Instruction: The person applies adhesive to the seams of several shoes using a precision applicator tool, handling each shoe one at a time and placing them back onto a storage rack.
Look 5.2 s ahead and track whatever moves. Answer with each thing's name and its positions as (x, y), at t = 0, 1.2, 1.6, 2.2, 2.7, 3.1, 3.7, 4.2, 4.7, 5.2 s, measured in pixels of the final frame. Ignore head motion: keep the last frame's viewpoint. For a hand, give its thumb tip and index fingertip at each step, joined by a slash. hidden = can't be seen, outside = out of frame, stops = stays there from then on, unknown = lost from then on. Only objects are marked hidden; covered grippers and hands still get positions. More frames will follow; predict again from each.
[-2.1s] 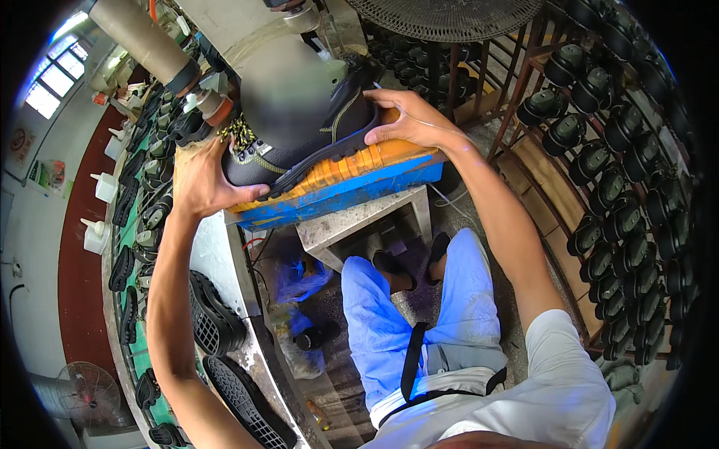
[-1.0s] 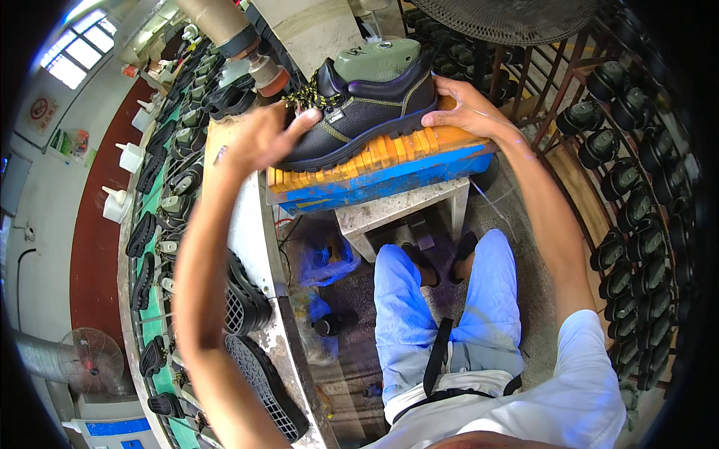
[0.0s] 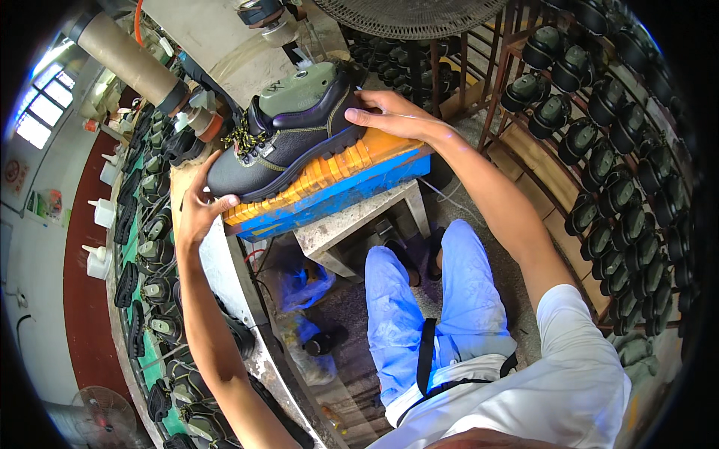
black work shoe on green last: (286, 129) (290, 158) (330, 159) (326, 164) (273, 176) (288, 142) (306, 147) (307, 123) (314, 114) (311, 117)
blue applicator pen with tube: hidden (434, 149) (417, 189) (373, 223) (288, 208) (346, 140) (341, 191) (308, 171) (376, 133) (451, 106)
orange and blue turntable block: (328, 177) (341, 180) (347, 197) (341, 204) (322, 200) (322, 182) (333, 200) (333, 183) (336, 175) (332, 169)
black rubber sole: (303, 166) (317, 182) (332, 200) (332, 208) (289, 196) (303, 161) (329, 182) (327, 138) (324, 135) (323, 145)
left hand: (242, 199)/(220, 150) (286, 225)/(236, 205) (403, 247)/(388, 218) (381, 252)/(378, 227) (239, 247)/(235, 228) (265, 215)/(225, 200) (313, 264)/(310, 257) (239, 233)/(243, 217) (223, 215)/(232, 197) (224, 201)/(224, 189)
right hand: (346, 116)/(341, 103) (439, 143)/(425, 141) (454, 199)/(423, 189) (399, 238)/(382, 224) (310, 216)/(298, 210) (365, 152)/(351, 146) (370, 199)/(347, 193) (331, 182)/(314, 175) (398, 150)/(383, 140) (466, 115)/(451, 110)

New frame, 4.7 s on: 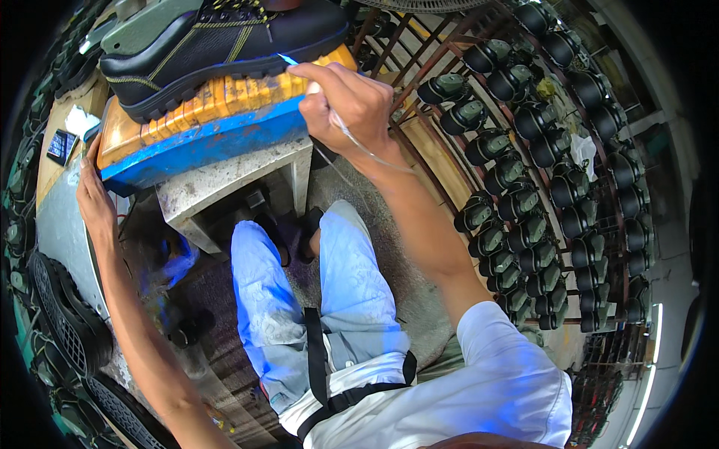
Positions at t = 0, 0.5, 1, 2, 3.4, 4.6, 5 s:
black work shoe on green last: (219, 47) (213, 54) (201, 47) (187, 88) (639, 231) hidden hidden
black work shoe on green last: hidden hidden hidden hidden (631, 195) (303, 236) (127, 67)
blue applicator pen with tube: (293, 64) (405, 52) (274, 69) (429, 32) (653, 238) (531, 99) (293, 34)
orange and blue turntable block: (219, 123) (216, 118) (225, 140) (217, 111) stops
black rubber sole: (219, 76) (213, 91) (205, 110) (325, 54) (325, 54) (325, 54) (201, 75)
left hand: (83, 157)/(99, 136) (90, 142)/(94, 127) (195, 209)/(180, 182) (143, 117)/(161, 81) (462, 145)/(474, 108) (204, 259)/(124, 153) (90, 150)/(54, 77)
right hand: (313, 91)/(299, 74) (420, 67)/(402, 57) (225, 130)/(252, 78) (425, 59)/(381, 17) (639, 218)/(648, 226) (464, 275)/(500, 155) (239, 90)/(260, 39)

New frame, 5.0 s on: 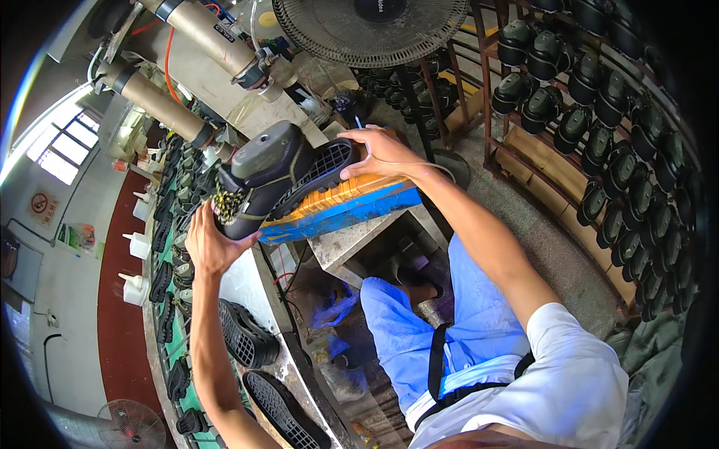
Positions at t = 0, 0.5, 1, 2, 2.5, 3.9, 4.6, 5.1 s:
black work shoe on green last: (261, 177) (298, 157) (299, 162) (307, 157) (307, 158) (298, 164) (323, 188) (326, 185)
blue applicator pen with tube: (359, 123) (355, 115) (352, 117) (349, 115) (356, 116) (358, 107) (419, 157) (383, 219)
orange and blue turntable block: (337, 202) (337, 202) (337, 202) (337, 202) (337, 202) (337, 202) (358, 228) (359, 226)
black rubber sole: (315, 174) (317, 184) (310, 190) (315, 186) (316, 185) (312, 189) (340, 225) (336, 223)
left hand: (256, 234)/(209, 197) (277, 216)/(238, 174) (272, 217)/(245, 176) (282, 197)/(246, 172) (286, 205)/(253, 173) (264, 232)/(240, 193) (348, 235)/(332, 240) (365, 215)/(354, 230)
right hand: (343, 176)/(342, 134) (351, 163)/(338, 136) (352, 161)/(340, 134) (350, 161)/(341, 137) (351, 165)/(340, 134) (354, 132)/(345, 113) (439, 157)/(418, 157) (414, 227)/(395, 224)

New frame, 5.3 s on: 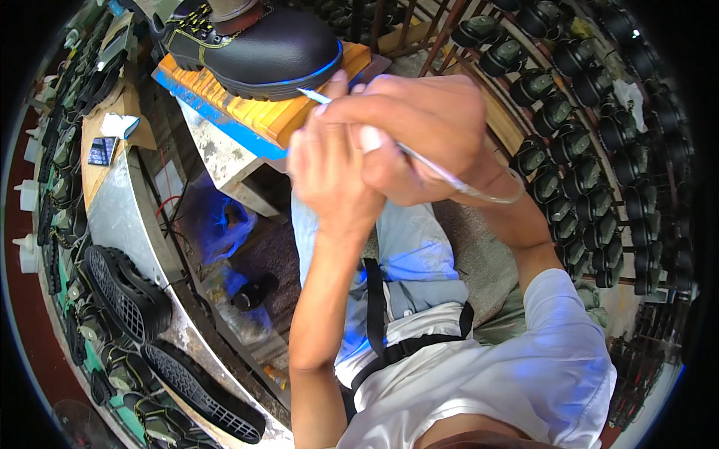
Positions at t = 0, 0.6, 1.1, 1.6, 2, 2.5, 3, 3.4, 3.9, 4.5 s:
black work shoe on green last: (256, 45) (265, 45) (181, 94) (198, 56) (227, 26) (215, 53) (234, 34) (249, 25) (232, 31) (217, 22)
blue applicator pen with tube: (322, 99) (328, 88) (197, 123) (239, 46) (293, 52) (219, 91) (253, 40) (335, 20) (425, 23) (309, 2)
orange and blue turntable block: (256, 110) (268, 111) (228, 140) (237, 101) (263, 97) (240, 115) (263, 92) (261, 90) stops
black rubber sole: (247, 88) (256, 89) (209, 120) (207, 80) (230, 63) (234, 78) (246, 51) (256, 50) (249, 58) (228, 62)
left hand: (371, 121)/(352, 101) (368, 136)/(357, 107) (164, 202)/(158, 174) (182, 140)/(129, 138) (172, 115)/(136, 110) (149, 183)/(151, 163) (134, 155)/(142, 139) (128, 138)/(138, 121) (139, 158)/(135, 145) (201, 44)/(153, 19)
right hand: (367, 130)/(342, 114) (360, 124)/(343, 103) (226, 134)/(212, 125) (266, 57)/(249, 48) (321, 69)/(296, 56) (253, 107)/(232, 96) (280, 56)/(260, 47) (358, 36)/(342, 25) (450, 23)/(405, 5) (245, 69)/(286, 17)

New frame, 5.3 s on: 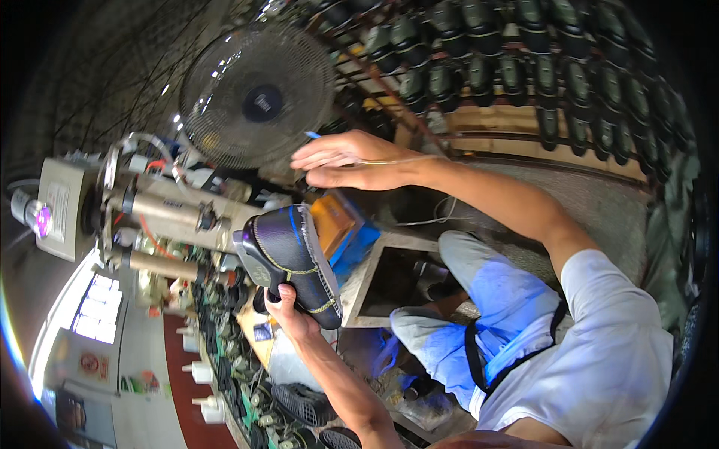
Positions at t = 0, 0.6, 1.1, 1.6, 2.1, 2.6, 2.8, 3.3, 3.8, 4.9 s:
black work shoe on green last: hidden hidden hidden hidden (292, 239) (260, 303) (272, 281) (287, 252) stops
blue applicator pen with tube: (315, 137) hidden hidden hidden (373, 183) (309, 193) (306, 198) (300, 201) (296, 201) (289, 199)
black rubber sole: (306, 254) (313, 239) (313, 239) (313, 239) (299, 246) (292, 249) (298, 249) (306, 266) (299, 273) (300, 270)
left hand: (282, 285)/(276, 265) (569, 51)/outside (412, 120)/(410, 105) (423, 148)/(418, 133) (408, 246)/(357, 201) (288, 338)/(239, 340) (279, 323)/(236, 313) (291, 301)/(254, 285) (266, 311)/(251, 288) (264, 309)/(251, 292)

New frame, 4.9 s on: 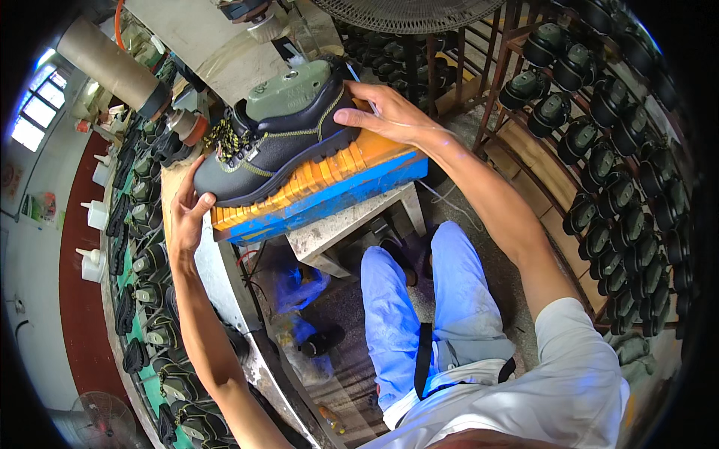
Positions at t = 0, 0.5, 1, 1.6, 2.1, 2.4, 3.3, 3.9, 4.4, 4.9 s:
black work shoe on green last: (275, 132) (277, 133) (274, 169) (327, 148) (284, 189) (270, 156) (301, 149) (300, 124) (309, 113) (298, 113)
blue applicator pen with tube: (354, 74) (351, 75) (410, 119) (370, 217) (298, 251) (290, 184) (329, 195) (301, 165) (383, 130) (458, 112)
orange and blue turntable block: (324, 185) (324, 185) (332, 186) (341, 190) (315, 222) (312, 191) (329, 195) (331, 171) (324, 173) (330, 159)
black rubber sole: (294, 166) (294, 166) (304, 200) (325, 188) (310, 225) (284, 186) (312, 194) (311, 145) (319, 139) (315, 143)
left hand: (215, 194)/(204, 157) (227, 210)/(204, 159) (264, 236)/(219, 217) (432, 236)/(421, 211) (292, 284)/(289, 265) (253, 235)/(219, 229) (291, 269)/(293, 260) (224, 233)/(229, 216) (215, 216)/(221, 199) (224, 221)/(220, 209)
right hand: (335, 119)/(327, 91) (333, 116)/(324, 95) (430, 133)/(406, 117) (395, 245)/(385, 231) (332, 251)/(314, 245) (311, 189)/(298, 184) (359, 205)/(336, 201) (324, 177)/(310, 169) (404, 144)/(391, 137) (465, 121)/(435, 106)

